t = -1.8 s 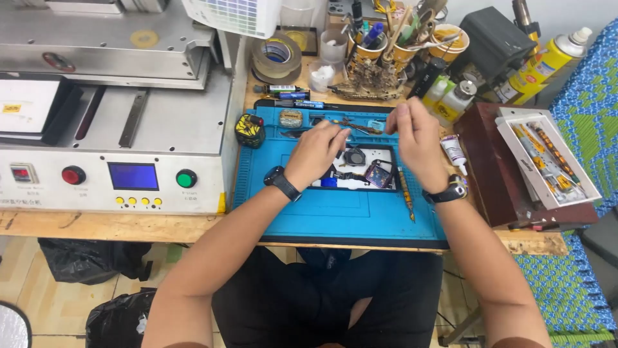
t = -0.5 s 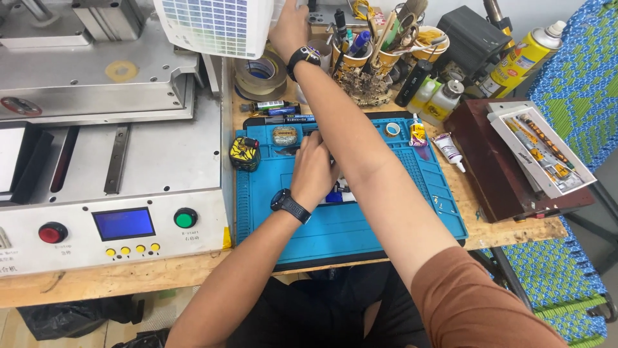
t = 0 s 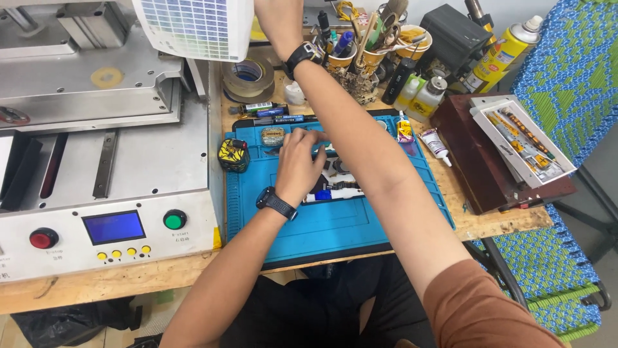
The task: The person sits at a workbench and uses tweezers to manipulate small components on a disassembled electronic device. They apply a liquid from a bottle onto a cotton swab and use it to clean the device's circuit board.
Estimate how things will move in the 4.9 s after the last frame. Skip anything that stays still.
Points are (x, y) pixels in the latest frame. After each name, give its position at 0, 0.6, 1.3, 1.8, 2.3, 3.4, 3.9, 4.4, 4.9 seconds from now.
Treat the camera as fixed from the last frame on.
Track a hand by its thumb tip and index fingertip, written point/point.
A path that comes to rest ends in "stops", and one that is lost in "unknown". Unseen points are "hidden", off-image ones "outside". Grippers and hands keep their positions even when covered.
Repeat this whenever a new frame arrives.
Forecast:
clear plastic cup: (301, 31) (497, 114) (548, 322) (540, 305) (504, 295) outside (485, 323) (389, 330) (384, 335)

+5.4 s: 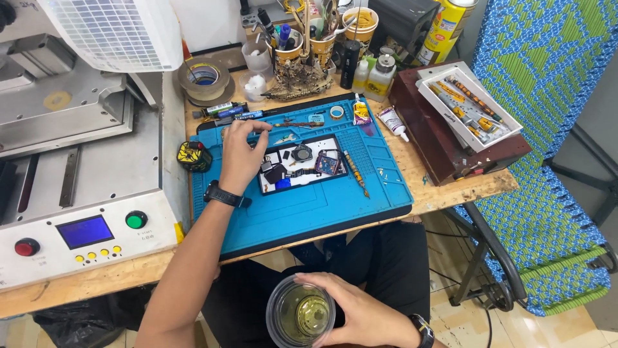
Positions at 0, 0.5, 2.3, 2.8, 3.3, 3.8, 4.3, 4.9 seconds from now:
clear plastic cup: (301, 311) (319, 294) (376, 235) (383, 228) (394, 252) (411, 289) (327, 320) outside
left hand: (266, 132)/(271, 130) (265, 132)/(271, 130) (262, 131)/(268, 127) (263, 131)/(270, 127) (264, 131)/(270, 127) (268, 127)/(267, 114) outside/(313, 299) outside
right hand: (311, 342)/(297, 274) (333, 330)/(331, 234) outside/(449, 326) outside/(453, 319) unknown

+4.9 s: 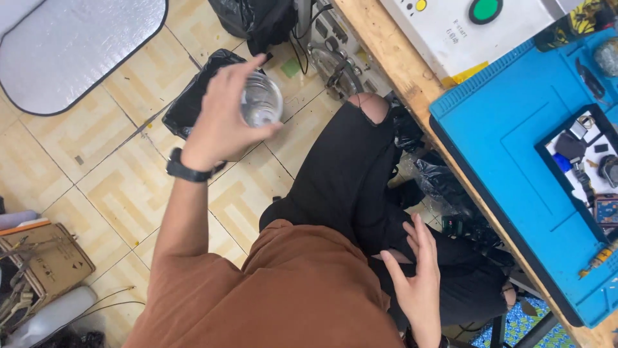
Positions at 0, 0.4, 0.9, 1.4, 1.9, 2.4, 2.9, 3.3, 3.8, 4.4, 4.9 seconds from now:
clear plastic cup: (258, 101) (203, 106) hidden hidden hidden hidden (267, 120) stops
left hand: (280, 129)/(266, 61) (220, 107)/(186, 76) (426, 50)/(424, 56) outside outside outside outside outside outside outside outside
right hand: (386, 252)/(419, 213) (385, 268)/(392, 237) (573, 281)/(589, 244) outside outside outside outside outside (590, 212)/(606, 159) (613, 196)/(604, 160) outside

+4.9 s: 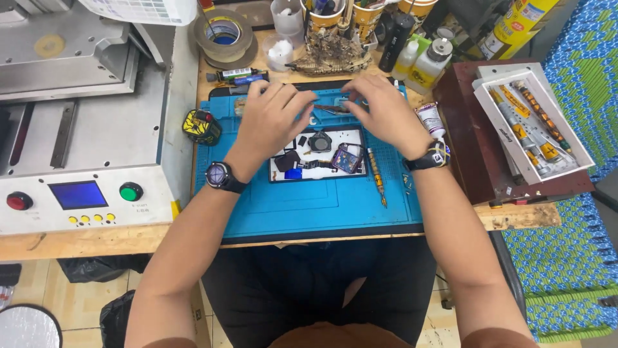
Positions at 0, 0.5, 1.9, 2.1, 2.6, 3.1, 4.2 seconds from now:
black smartwatch back cover: (320, 142) (320, 142) (315, 129) (312, 131) (311, 147) (311, 156) (315, 157)
left hand: (309, 98)/(312, 96) (302, 103)/(309, 99) (291, 143)/(292, 138) (280, 157)/(280, 145) (284, 140)/(290, 135) (282, 142)/(287, 141) (307, 161)/(311, 150)
right hand: (346, 105)/(343, 91) (319, 128)/(315, 121) (322, 127)/(320, 129) (321, 129)/(319, 130) (313, 157)/(313, 144) (300, 171)/(301, 164) (326, 145)/(326, 141)

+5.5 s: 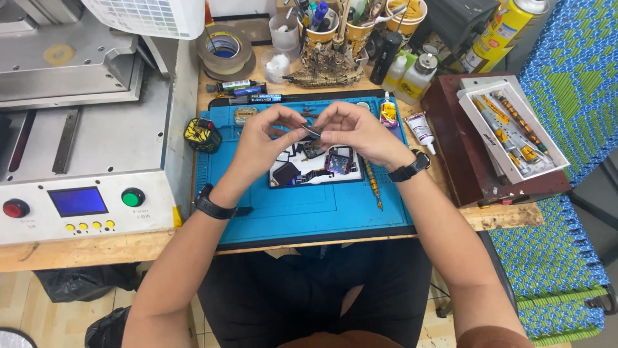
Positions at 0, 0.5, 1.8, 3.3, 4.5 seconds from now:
black smartwatch back cover: (311, 130) (309, 125) (328, 104) hidden hidden
left hand: (305, 129)/(305, 117) (301, 126)/(302, 113) (312, 162)/(314, 137) (311, 168)/(318, 145) (308, 170)/(318, 149)
right hand: (319, 137)/(315, 122) (316, 129)/(311, 109) (332, 102)/(326, 82) (413, 183)/(411, 183) (549, 125)/(540, 124)

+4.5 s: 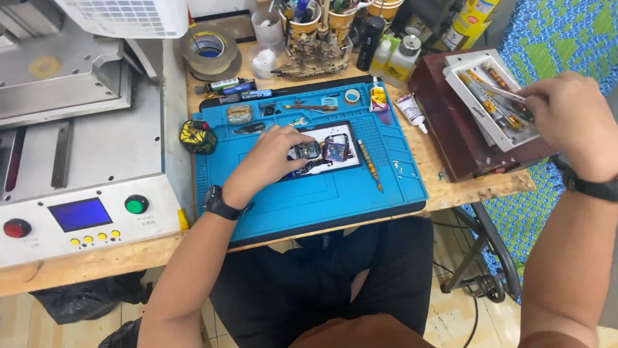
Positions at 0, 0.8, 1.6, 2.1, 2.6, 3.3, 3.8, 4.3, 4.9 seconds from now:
metal tweezers: (502, 93) (427, 89) (373, 69) (390, 86) (356, 84) (345, 78) (350, 80) (352, 82) (538, 111)
small worn box with orange label: (239, 114) (239, 114) (239, 114) (239, 114) (239, 114) (236, 110) (254, 140) (230, 168) (260, 176)
yellow and purple glue tube: (378, 97) (378, 97) (374, 94) hidden hidden hidden (419, 131) (419, 131) hidden
left hand: (307, 163)/(314, 140) (305, 151)/(309, 135) (305, 158)/(305, 135) (309, 167)/(306, 127) (316, 191)/(315, 132) (242, 128)/(236, 101) (257, 150)/(244, 130) (220, 191)/(214, 160) (411, 96)/(398, 65)
right hand: (534, 95)/(525, 95) (426, 127)/(410, 115) (380, 107)/(384, 98) (392, 117)/(405, 113) (364, 110)/(376, 108) (353, 101)/(361, 99) (358, 100)/(368, 101) (361, 99)/(371, 103) (520, 89)/(508, 83)

